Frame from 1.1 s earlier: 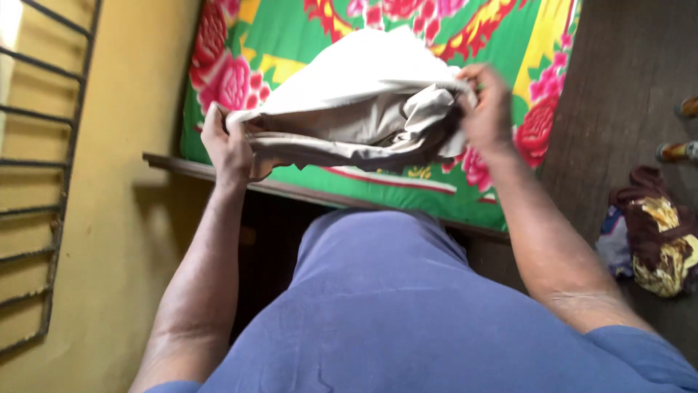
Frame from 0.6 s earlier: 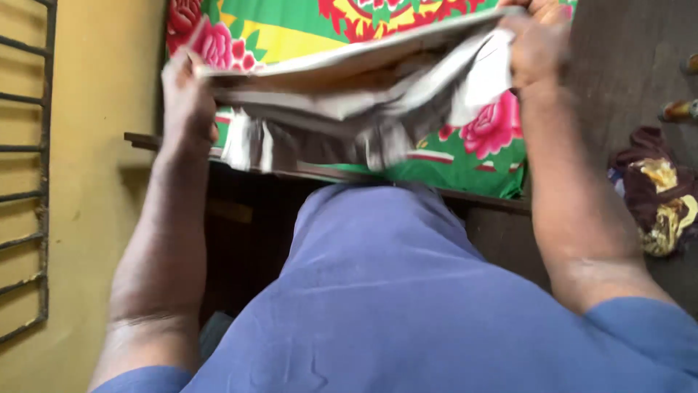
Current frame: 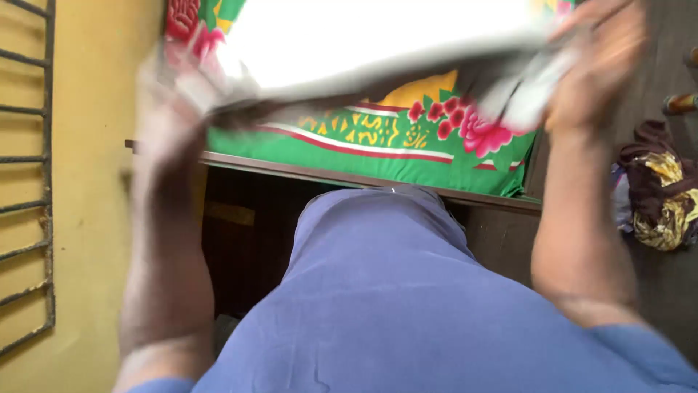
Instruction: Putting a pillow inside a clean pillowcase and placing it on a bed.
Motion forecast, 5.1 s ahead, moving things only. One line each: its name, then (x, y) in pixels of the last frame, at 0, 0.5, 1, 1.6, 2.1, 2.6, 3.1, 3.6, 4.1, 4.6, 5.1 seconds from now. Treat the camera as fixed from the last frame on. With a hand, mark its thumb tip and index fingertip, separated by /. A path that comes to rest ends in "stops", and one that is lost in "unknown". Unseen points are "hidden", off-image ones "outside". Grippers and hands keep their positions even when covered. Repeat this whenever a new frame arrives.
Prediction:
pillow in white pillowcase: (376, 44) (362, 85) (359, 81) outside (414, 100) (589, 226) outside outside outside outside (571, 75)
left hand: (201, 69)/(212, 51) (316, 130)/(304, 118) (292, 79)/(290, 83) outside (407, 80)/(423, 53) (581, 160)/(594, 105) (661, 239)/(665, 215) outside outside outside (577, 162)/(554, 145)
right hand: (521, 81)/(518, 67) (411, 125)/(418, 105) (403, 66)/(431, 66) (413, 65)/(426, 26) (448, 205)/(534, 122) (608, 256)/(619, 245) outside outside outside outside outside/(672, 79)

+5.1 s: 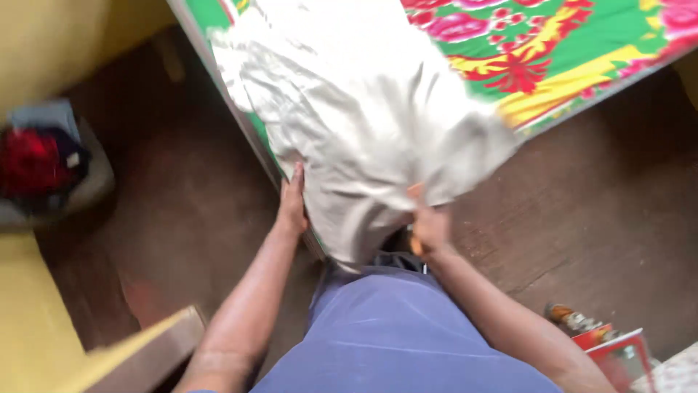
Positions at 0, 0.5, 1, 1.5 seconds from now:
pillow in white pillowcase: (354, 115) (326, 120) (319, 113) (323, 123)
left hand: (297, 169)/(317, 164) (331, 194)/(298, 180) (344, 211)/(316, 197) (369, 203)/(362, 192)
right hand: (415, 186)/(408, 190) (388, 154)/(404, 136) (380, 162)/(388, 150) (416, 154)/(417, 138)

